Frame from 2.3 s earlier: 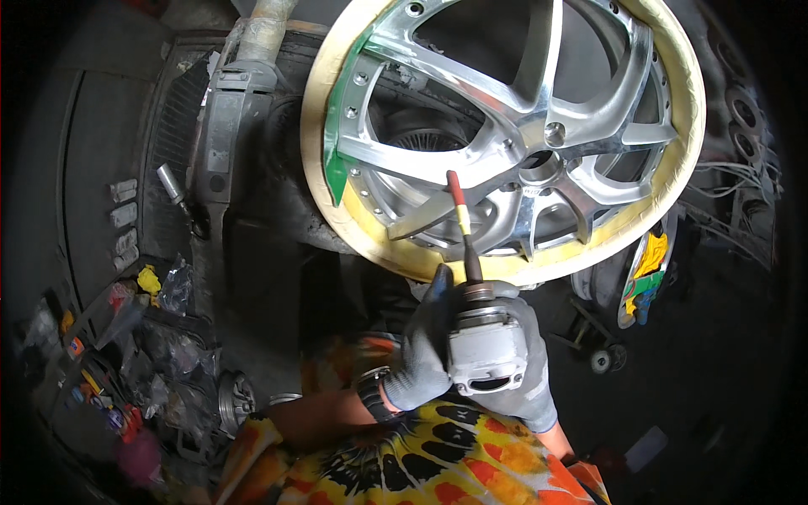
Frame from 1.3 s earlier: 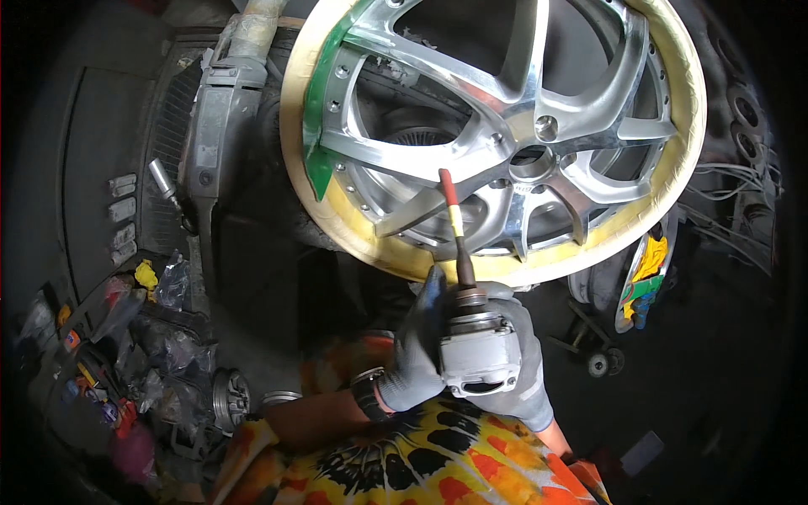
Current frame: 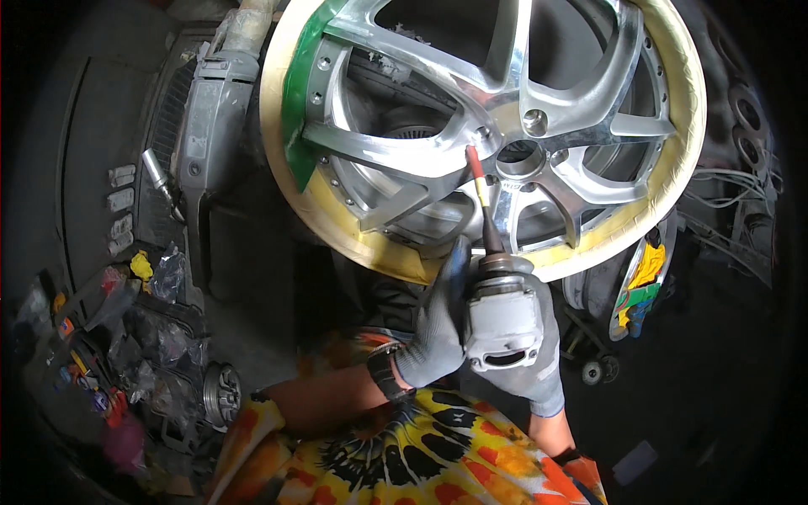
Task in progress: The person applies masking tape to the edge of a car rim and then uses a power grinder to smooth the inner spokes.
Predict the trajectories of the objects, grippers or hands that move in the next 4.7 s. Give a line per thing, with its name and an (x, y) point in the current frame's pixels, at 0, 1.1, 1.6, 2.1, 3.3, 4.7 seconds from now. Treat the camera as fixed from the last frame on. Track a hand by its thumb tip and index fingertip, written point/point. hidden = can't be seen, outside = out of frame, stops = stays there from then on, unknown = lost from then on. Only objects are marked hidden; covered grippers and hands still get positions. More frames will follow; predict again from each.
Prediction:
green and silver angle grinder with red bit: (504, 316) (348, 305) (435, 335) (490, 316) (456, 342) (544, 390)
left hand: (498, 302)/(462, 230) (330, 252)/(379, 259) (389, 254)/(455, 283) (451, 251)/(486, 257) (424, 281)/(453, 263) outside
right hand: (462, 350)/(506, 277) (332, 343)/(359, 258) (408, 368)/(447, 294) (447, 346)/(492, 278) (405, 361)/(462, 301) (570, 422)/(572, 350)

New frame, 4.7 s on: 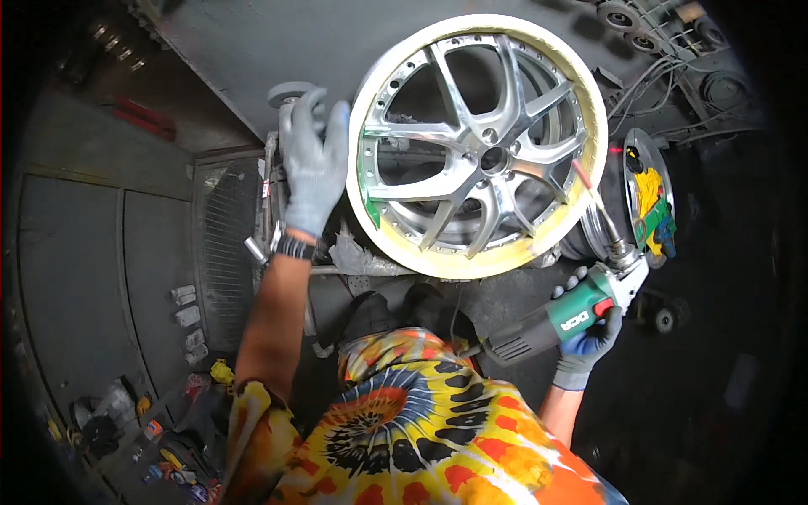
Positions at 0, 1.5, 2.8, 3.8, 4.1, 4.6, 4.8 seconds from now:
green and silver angle grinder with red bit: (588, 300) (554, 323) (559, 295) (467, 347) (510, 319) (529, 308) (531, 308)
silver alloy car rim with taped edge: (481, 145) (477, 152) (468, 157) stops
left hand: (347, 107)/(322, 90) (394, 86)/(389, 94) (453, 317)/(448, 318) (474, 323)/(492, 309) (541, 275)/(537, 280) (552, 271)/(561, 262) (552, 264)/(561, 260)
right hand: (620, 311)/(593, 264) (595, 321)/(569, 285) (570, 307)/(566, 263) (504, 343)/(502, 314) (546, 304)/(538, 281) (562, 284)/(556, 266) (565, 282)/(558, 265)

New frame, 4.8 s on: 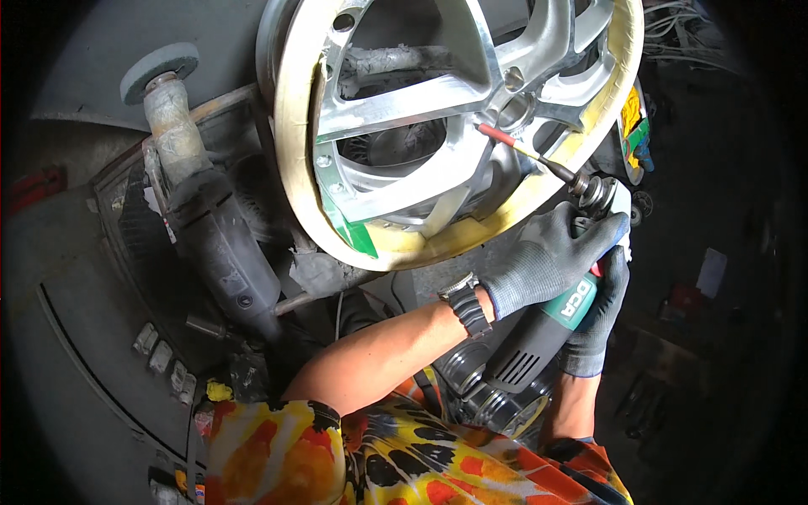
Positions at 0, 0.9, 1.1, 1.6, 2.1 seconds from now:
green and silver angle grinder with red bit: (582, 282) (519, 350) (483, 362) (500, 353) (559, 298)
left hand: (605, 234)/(605, 221) (535, 318)/(557, 285) (503, 334)/(532, 306) (517, 325)/(545, 304) (593, 261)/(589, 238)
right hand: (615, 248)/(595, 222) (558, 325)/(542, 294) (521, 341)/(506, 309) (539, 334)/(522, 297) (597, 269)/(579, 241)

